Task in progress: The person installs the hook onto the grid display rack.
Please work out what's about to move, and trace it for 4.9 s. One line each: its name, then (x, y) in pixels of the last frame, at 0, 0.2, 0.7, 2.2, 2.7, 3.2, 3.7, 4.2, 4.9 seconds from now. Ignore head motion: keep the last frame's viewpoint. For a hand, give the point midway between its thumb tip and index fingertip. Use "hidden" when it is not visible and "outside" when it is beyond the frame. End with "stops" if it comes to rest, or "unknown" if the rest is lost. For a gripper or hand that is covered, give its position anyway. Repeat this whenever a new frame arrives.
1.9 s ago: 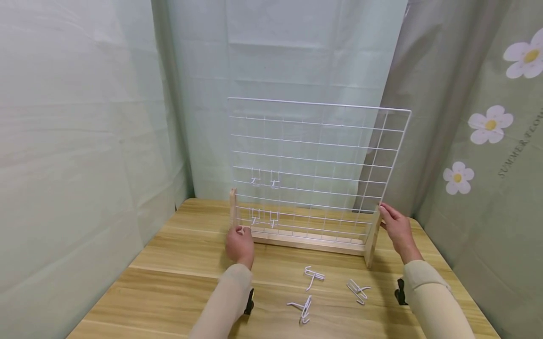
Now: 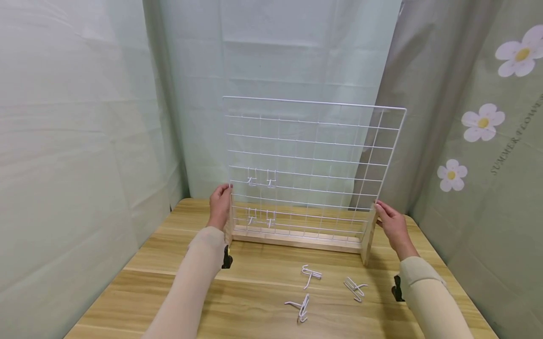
right hand: (369, 203) (368, 203) (369, 203) (373, 222) (369, 238) (360, 259) (354, 275) (352, 282) (347, 285)

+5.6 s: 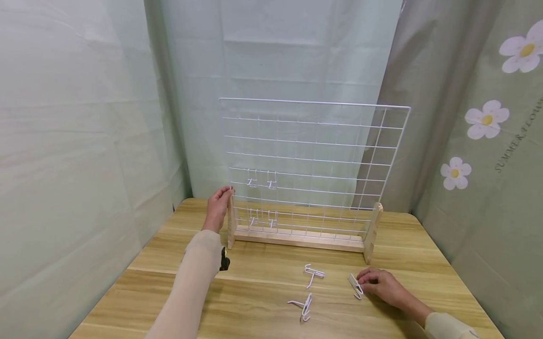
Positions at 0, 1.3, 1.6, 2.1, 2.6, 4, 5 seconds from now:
white wire hook: (357, 286) (354, 261) (356, 253) (353, 240) (355, 217) (355, 200) (353, 202)
right hand: (350, 287) (349, 263) (349, 256) (346, 241) (347, 219) (348, 203) (343, 212)

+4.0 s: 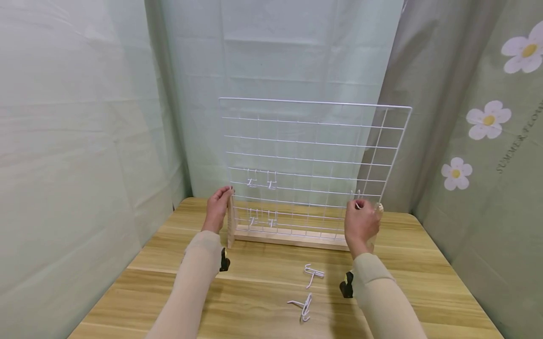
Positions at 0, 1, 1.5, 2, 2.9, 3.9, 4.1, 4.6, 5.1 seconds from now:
white wire hook: (305, 307) (305, 307) (305, 307) (305, 307) (305, 307) (305, 307) (305, 307) (304, 306) (297, 295)
right hand: (348, 203) (343, 212) (342, 215) (342, 219) (316, 234) (300, 281) (299, 290) (298, 299) (296, 298)

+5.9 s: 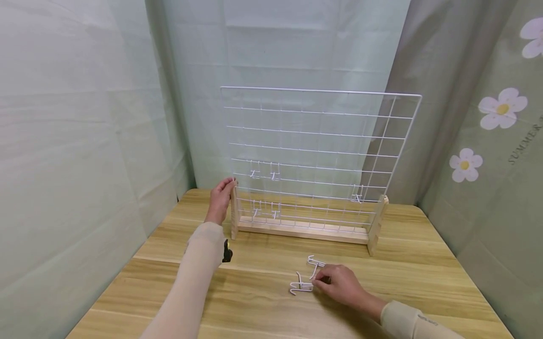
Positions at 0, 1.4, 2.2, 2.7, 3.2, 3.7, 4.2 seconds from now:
white wire hook: (301, 286) (298, 288) (298, 287) (298, 285) (296, 273) (301, 254) (310, 239)
right hand: (304, 285) (291, 289) (292, 290) (292, 287) (291, 277) (295, 259) (303, 241)

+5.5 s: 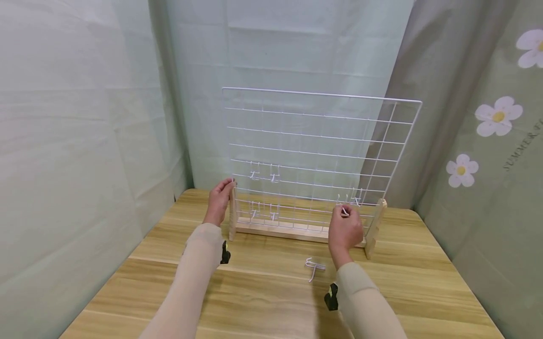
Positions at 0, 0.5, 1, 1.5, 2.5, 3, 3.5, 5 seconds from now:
right hand: (335, 208) (334, 201) (334, 198) (332, 202) (334, 214) (332, 217) (328, 222) (321, 245)

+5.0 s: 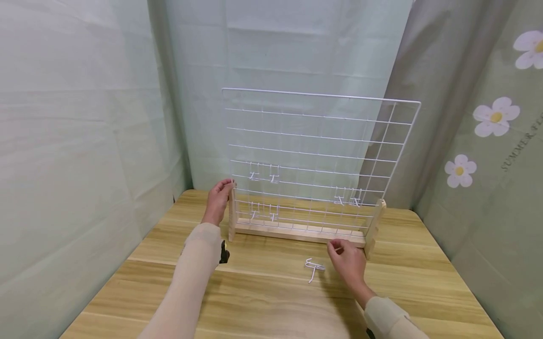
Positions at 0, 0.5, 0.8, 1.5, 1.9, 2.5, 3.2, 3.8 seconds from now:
right hand: (321, 245) (315, 255) (311, 264) (309, 271) (312, 267) (309, 273) stops

